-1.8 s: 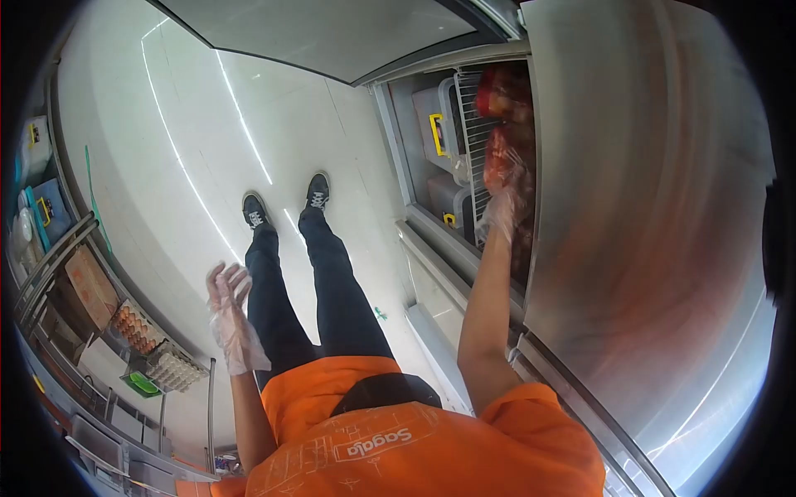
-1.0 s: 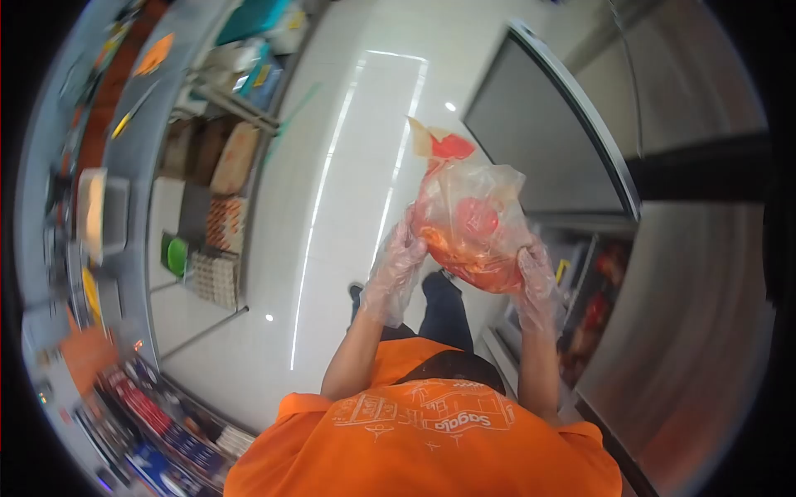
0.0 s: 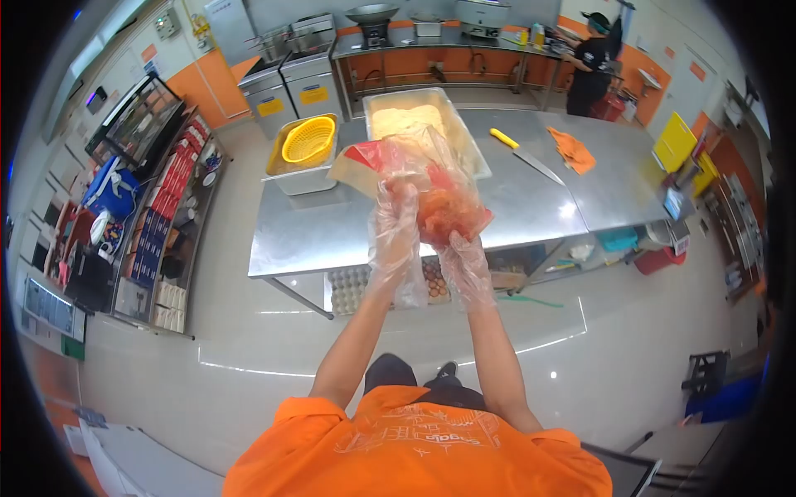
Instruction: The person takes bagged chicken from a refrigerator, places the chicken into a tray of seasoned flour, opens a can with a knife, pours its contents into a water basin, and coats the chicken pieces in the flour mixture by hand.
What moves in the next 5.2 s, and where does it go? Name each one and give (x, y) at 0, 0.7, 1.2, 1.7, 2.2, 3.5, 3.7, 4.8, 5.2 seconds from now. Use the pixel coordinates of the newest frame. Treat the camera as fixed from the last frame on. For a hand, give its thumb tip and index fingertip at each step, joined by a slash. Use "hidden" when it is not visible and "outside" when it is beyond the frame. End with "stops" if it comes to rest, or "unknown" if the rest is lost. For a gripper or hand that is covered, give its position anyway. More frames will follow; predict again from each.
red-printed plastic chicken bag: (423, 189) (408, 110) (414, 99) (407, 101) (408, 105) (415, 121) (416, 122) (454, 113) (534, 176)
raw chicken pieces: (445, 211) (433, 139) (435, 129) (426, 134) (422, 139) (429, 144) (433, 146) (432, 153) (432, 156)
left hand: (413, 184)/(411, 169) (414, 126)/(393, 94) (420, 105)/(395, 78) (408, 108)/(402, 94) (410, 104)/(406, 93) (405, 118)/(406, 110) (408, 106)/(407, 91) (424, 99)/(431, 93) (525, 150)/(525, 145)
right hand: (454, 230)/(450, 197) (427, 118)/(445, 108) (442, 111)/(459, 101) (423, 108)/(433, 97) (414, 118)/(421, 105) (418, 121)/(424, 110) (418, 133)/(419, 127) (456, 134)/(460, 127) (525, 342)/(553, 342)

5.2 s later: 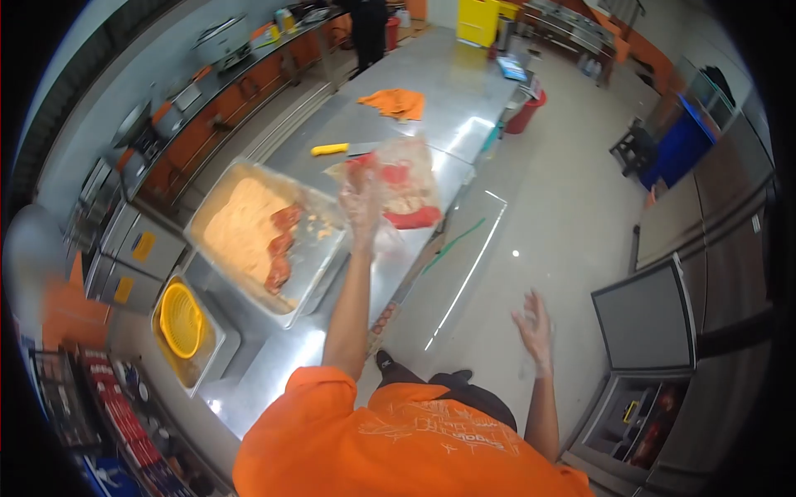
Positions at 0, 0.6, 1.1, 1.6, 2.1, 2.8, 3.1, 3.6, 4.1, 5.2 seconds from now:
red-printed plastic chicken bag: (400, 184) (379, 194) stops
clear chicken bag with white label: hidden hidden hidden (628, 469) (631, 465) (652, 408) (673, 359) (640, 276) (523, 206) (273, 219)
left hand: (372, 168)/(367, 160) (440, 159)/(422, 151) (590, 304)/(587, 292) (498, 385)/(493, 373) (500, 402)/(488, 401) (619, 389)/(612, 377) (669, 366)/(659, 351) (639, 295)/(620, 278) (515, 249)/(508, 221) (297, 214)/(292, 208)
right hand: (513, 316)/(533, 292) (587, 450)/(587, 453) (633, 436)/(630, 440) (635, 462)/(635, 465) (640, 460)/(642, 462) (651, 416)/(655, 414) (677, 367)/(681, 365) (653, 313)/(645, 283) (571, 228)/(545, 204) (288, 201)/(286, 183)

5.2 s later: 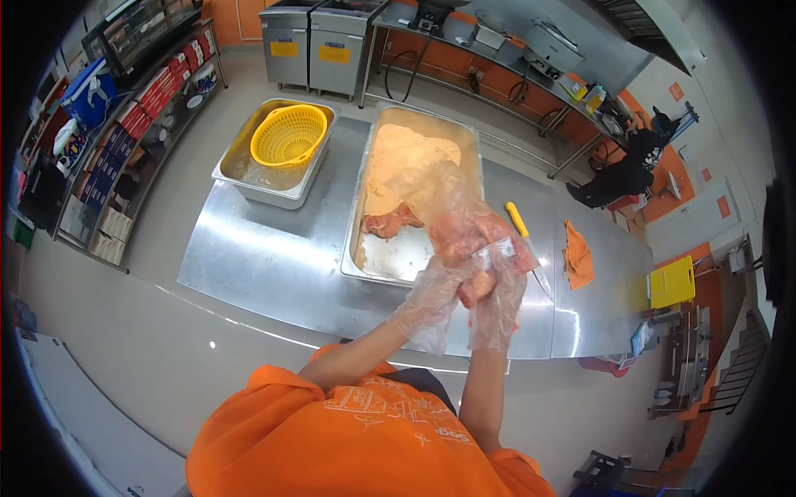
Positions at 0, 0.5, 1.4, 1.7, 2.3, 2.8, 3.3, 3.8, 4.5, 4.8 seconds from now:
clear chicken bag with white label: (463, 230) (459, 213) (467, 243) (472, 234) (489, 217) (558, 432) outside outside hidden hidden
left hand: (478, 257)/(478, 241) (465, 233)/(480, 225) (472, 241)/(484, 246) (479, 240)/(493, 244) (480, 279)/(498, 245) (509, 475)/(529, 462) outside outside outside outside
right hand: (494, 247)/(504, 230) (481, 217)/(504, 204) (506, 238)/(518, 235) (514, 226)/(515, 220) (502, 288)/(528, 268) (504, 480)/(528, 468) outside outside (317, 467)/(311, 454) (318, 466)/(310, 458)

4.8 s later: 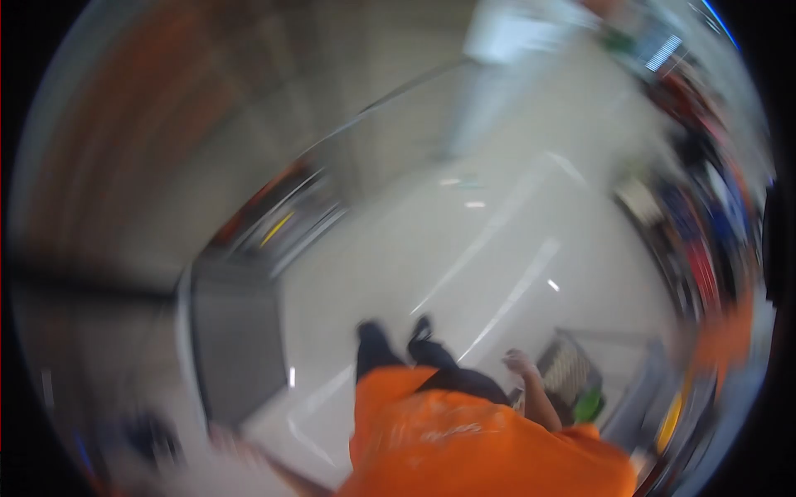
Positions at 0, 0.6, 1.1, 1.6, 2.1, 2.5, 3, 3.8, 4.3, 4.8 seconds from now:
steel refrigerator door: (236, 342) (229, 350) (259, 355) hidden hidden hidden hidden hidden (324, 280) (324, 280)
left hand: (233, 359)/(220, 351) (199, 433)/(200, 433) (272, 436)/(273, 438) (511, 341)/(503, 330) (638, 264)/(630, 265) (706, 295)/(699, 297) (724, 284)/(719, 284) (730, 362)/(727, 363) (703, 416)/(701, 415) (665, 496)/(663, 494)
right hand: (502, 359)/(506, 352) (473, 407)/(476, 404) (480, 436)/(487, 430) (546, 417)/(549, 414) (668, 291)/(675, 301) (719, 279)/(724, 305) (720, 272)/(726, 275) (714, 384)/(708, 388) (701, 434)/(695, 438) (679, 470)/(672, 472)

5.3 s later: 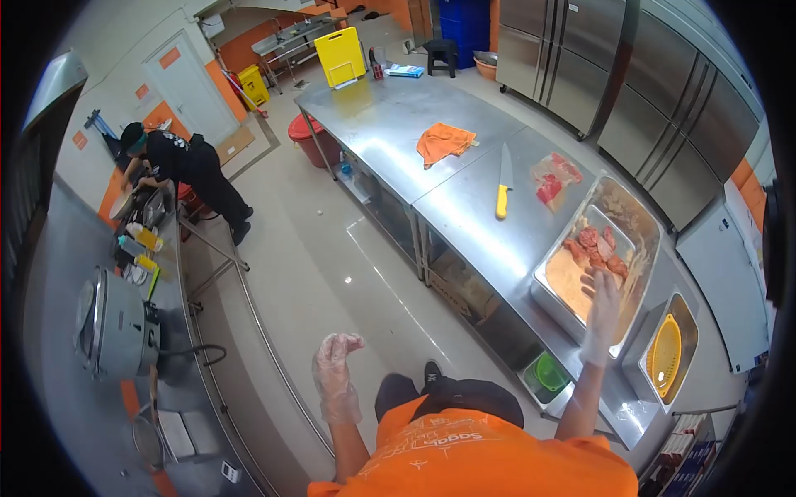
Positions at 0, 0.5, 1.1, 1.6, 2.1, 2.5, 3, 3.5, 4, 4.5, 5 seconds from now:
large steel tray of seasoned flour: (597, 263) (590, 269) (572, 277) (568, 283) (568, 283) (568, 283) (568, 283) (568, 283) (567, 282) (575, 278) (576, 271)
raw chicken pieces: (597, 251) (597, 251) (575, 254) (571, 260) (571, 260) (571, 260) hidden hidden hidden hidden (560, 283)
left hand: (339, 333)/(347, 337) (421, 243)/(422, 244) (534, 242)/(540, 218) (551, 263)/(564, 244) (556, 280)/(558, 285) (538, 305)/(530, 311) (558, 264)/(557, 260) (551, 240)/(557, 232) (545, 229)/(544, 222) (560, 222)/(558, 216) (558, 217)/(555, 220)
right hand: (602, 272)/(594, 268) (521, 269)/(522, 286) (589, 233)/(586, 233) (582, 295)/(585, 303) (574, 303)/(565, 302) (545, 330)/(547, 338) (604, 262)/(605, 271) (577, 266)/(579, 258) (546, 245)/(545, 254) (570, 276)/(568, 277) (566, 298)/(562, 307)

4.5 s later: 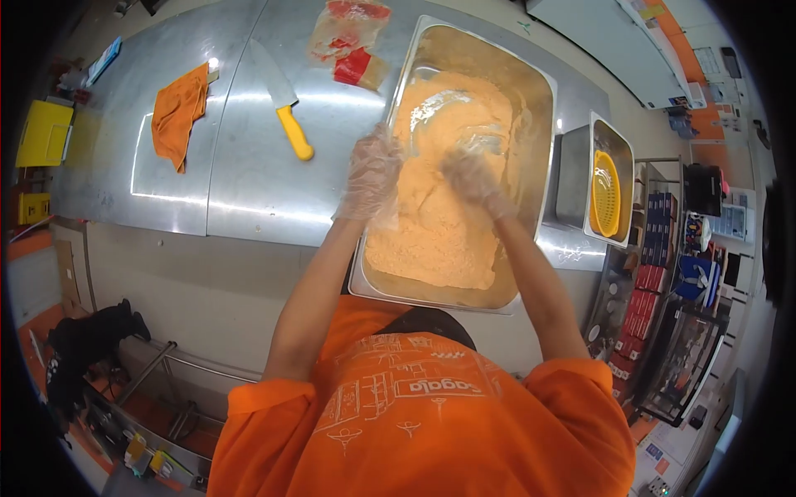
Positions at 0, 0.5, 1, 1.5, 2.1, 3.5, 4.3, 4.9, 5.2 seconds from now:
raw chicken pieces: hidden (445, 205) (442, 189) (452, 186) (422, 207) (459, 191) (437, 178) (448, 209) (452, 141)
left hand: (403, 138)/(391, 120) (395, 136)/(392, 139) (397, 138)/(390, 129) (394, 136)/(385, 128) (404, 131)/(394, 118) (448, 170)/(446, 180) (448, 134)/(438, 128) (424, 165)/(433, 177) (419, 203)/(415, 217)
right hand: (449, 170)/(445, 166) (462, 211)/(459, 211) (469, 164)/(451, 159) (415, 182)/(400, 185) (425, 163)/(432, 156) (495, 189)/(492, 182) (450, 141)/(452, 133) (476, 189)/(459, 191) (477, 216)/(473, 226)

